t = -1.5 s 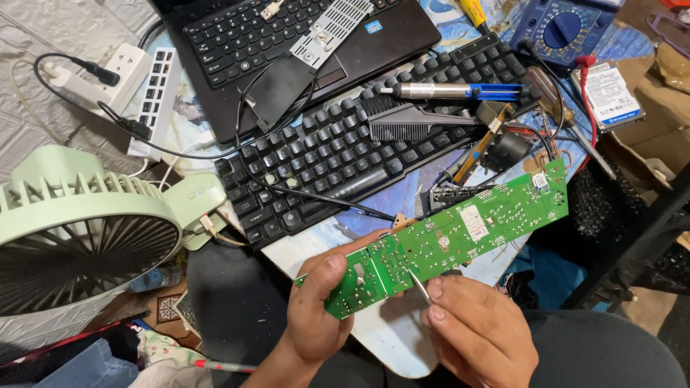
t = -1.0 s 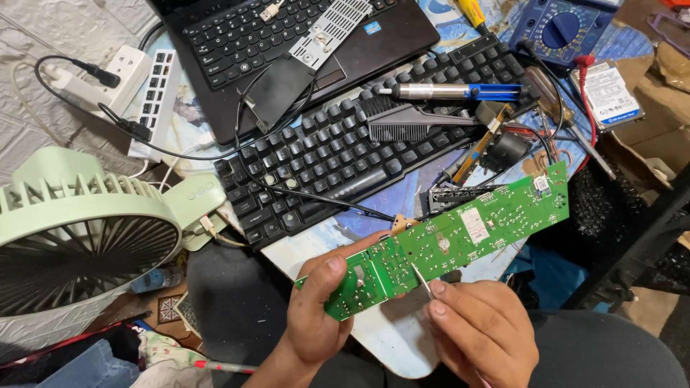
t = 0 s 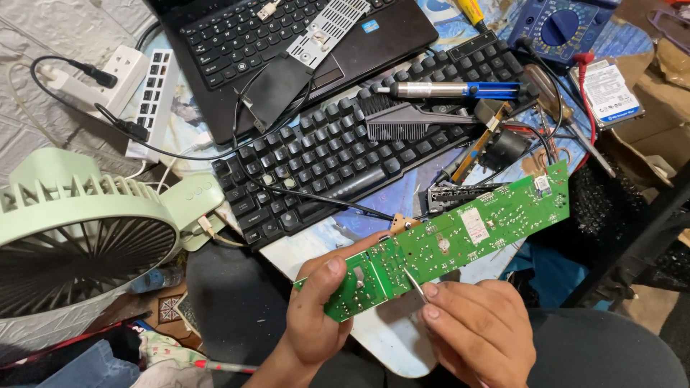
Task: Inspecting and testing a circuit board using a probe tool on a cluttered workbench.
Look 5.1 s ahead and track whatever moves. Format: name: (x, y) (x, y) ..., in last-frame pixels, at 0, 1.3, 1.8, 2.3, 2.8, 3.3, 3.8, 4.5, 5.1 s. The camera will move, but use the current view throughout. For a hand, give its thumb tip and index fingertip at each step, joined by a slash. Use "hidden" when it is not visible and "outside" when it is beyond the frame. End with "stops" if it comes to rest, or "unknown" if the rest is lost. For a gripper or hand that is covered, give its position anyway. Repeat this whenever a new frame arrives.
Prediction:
thin metal probe tool: (424, 297) (425, 298) (453, 303) (450, 297) (448, 297) (457, 298) stops
left hand: (340, 262)/(387, 236) (346, 266)/(389, 237) (341, 264)/(390, 239) (343, 268)/(388, 245) (345, 268)/(388, 247) (343, 270)/(387, 247) (346, 271)/(390, 247) stops
right hand: (426, 324)/(426, 306) (429, 325)/(428, 310) (447, 318)/(455, 307) (439, 310)/(448, 298) (438, 310)/(442, 294) (453, 306)/(454, 292) (453, 298)/(455, 289) (453, 304)/(455, 286) (448, 296)/(454, 285)

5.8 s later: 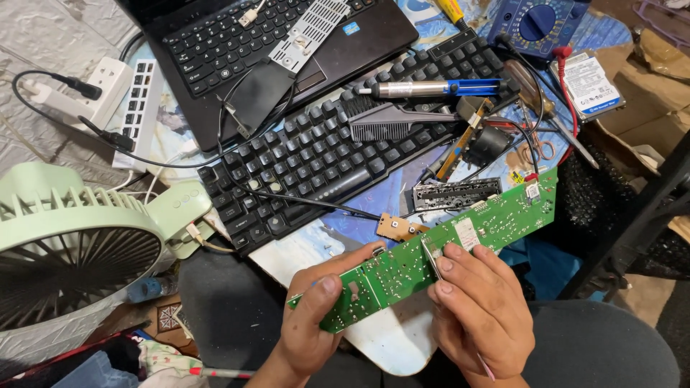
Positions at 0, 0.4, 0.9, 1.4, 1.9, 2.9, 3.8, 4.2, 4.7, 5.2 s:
right hand: (442, 301)/(440, 284) (451, 308)/(438, 285) (469, 330)/(438, 284) (437, 298)/(440, 286) (446, 306)/(439, 284) (452, 312)/(441, 285) (443, 298)/(441, 281) (446, 296)/(442, 281) (451, 310)/(439, 283) (440, 300)/(443, 289)

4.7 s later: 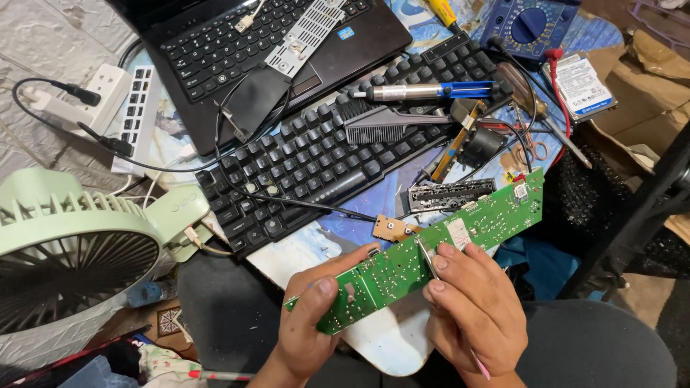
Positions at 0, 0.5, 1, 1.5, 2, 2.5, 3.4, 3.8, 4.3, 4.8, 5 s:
thin metal probe tool: (445, 294) (451, 298) (453, 310) (462, 313) (456, 313) (455, 311) (473, 302) (480, 304) (488, 306) (489, 304) (484, 307)
left hand: (330, 277)/(370, 249) (329, 278)/(369, 250) (322, 273)/(366, 248) (319, 272)/(365, 249) (322, 272)/(367, 250) (322, 263)/(374, 248) (322, 269)/(370, 251) (324, 272)/(372, 251) (327, 281)/(370, 251) stops
right hand: (446, 310)/(434, 283) (436, 299)/(439, 289) (438, 304)/(441, 298) (442, 304)/(448, 294) (438, 300)/(439, 296) (465, 324)/(437, 296) (452, 289)/(456, 282) (462, 288)/(463, 280) (465, 289)/(466, 281) (469, 285)/(467, 276) (466, 288)/(463, 283)

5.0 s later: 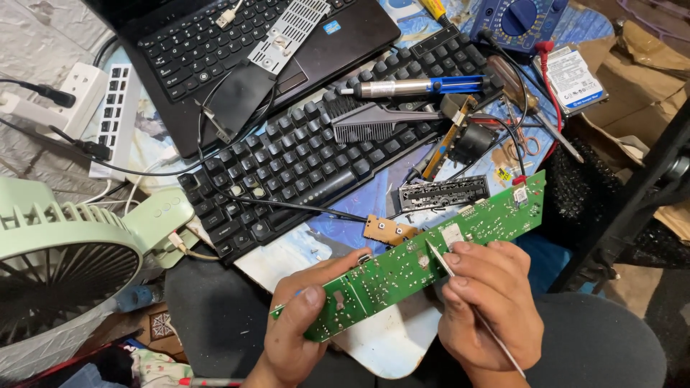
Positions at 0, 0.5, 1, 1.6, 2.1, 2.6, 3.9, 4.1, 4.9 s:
thin metal probe tool: (475, 309) (474, 307) (478, 326) (506, 328) (503, 326) (504, 326) (508, 315) (509, 317) (496, 310)
left hand: (316, 288)/(361, 254) (308, 279)/(358, 253) (303, 272)/(353, 252) (301, 267)/(355, 247) (302, 269)/(353, 250) (300, 269)/(353, 249) (304, 280)/(351, 249) stops
right hand: (456, 290)/(454, 285) (453, 293)/(454, 283) (451, 313)/(448, 302) (473, 319)/(479, 315) (474, 317)/(478, 309) (472, 317)/(478, 311) (477, 298)/(487, 293) (479, 299)/(487, 294) (470, 291)/(476, 290)

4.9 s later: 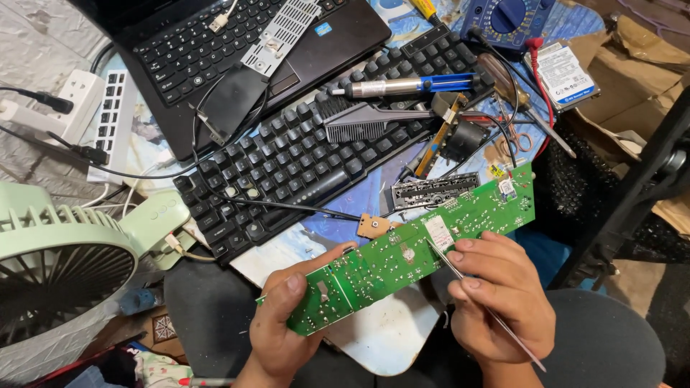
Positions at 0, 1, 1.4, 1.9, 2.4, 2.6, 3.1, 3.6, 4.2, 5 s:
thin metal probe tool: (486, 305) (481, 310) (479, 309) (475, 304) (470, 311) (468, 309) (517, 324) (530, 322) (525, 319) (518, 314)
right hand: (460, 287)/(466, 286) (454, 292)/(461, 287) (454, 295)/(459, 288) (450, 291)/(455, 286) (443, 296)/(451, 290) (442, 295)/(448, 288) (488, 312)/(497, 303) (503, 306)/(516, 300) (494, 303)/(508, 297) (488, 299)/(503, 293)

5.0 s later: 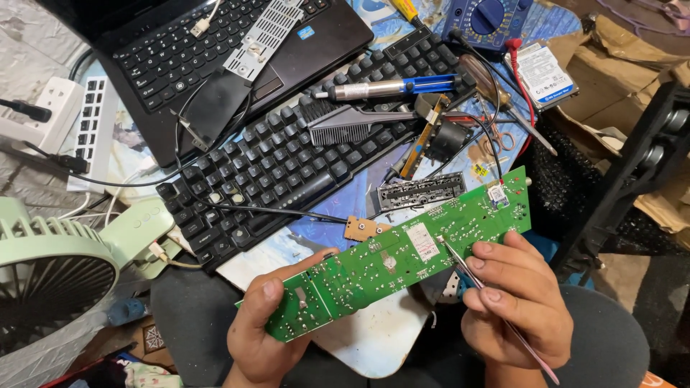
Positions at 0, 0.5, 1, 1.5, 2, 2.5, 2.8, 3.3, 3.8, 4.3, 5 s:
long green circuit board: (388, 260) (390, 261) (396, 275) (395, 274) (395, 275) (393, 274) (395, 274) (388, 268) (385, 267) (384, 258) (387, 250)
thin metal probe tool: (501, 311) (511, 314) (518, 307) (516, 301) (512, 299) (513, 296) (530, 309) (554, 314) (572, 313) (550, 311) (449, 329)
left hand: (271, 282)/(323, 258) (275, 284)/(326, 257) (276, 294)/(320, 266) (280, 297)/(315, 268) (274, 296)/(321, 268) (288, 311)/(299, 289) (298, 317)/(287, 291) (266, 290)/(313, 263) (264, 286)/(312, 264) (267, 279)/(321, 253) (278, 276)/(329, 250)
right hand: (472, 297)/(486, 291) (481, 294)/(500, 293) (495, 285)/(510, 289) (496, 278)/(510, 284) (493, 279)/(507, 287) (487, 273)/(502, 281) (505, 286)/(519, 289) (536, 286)/(548, 291) (552, 303)/(568, 294) (529, 295)/(543, 290) (436, 331)/(446, 321)

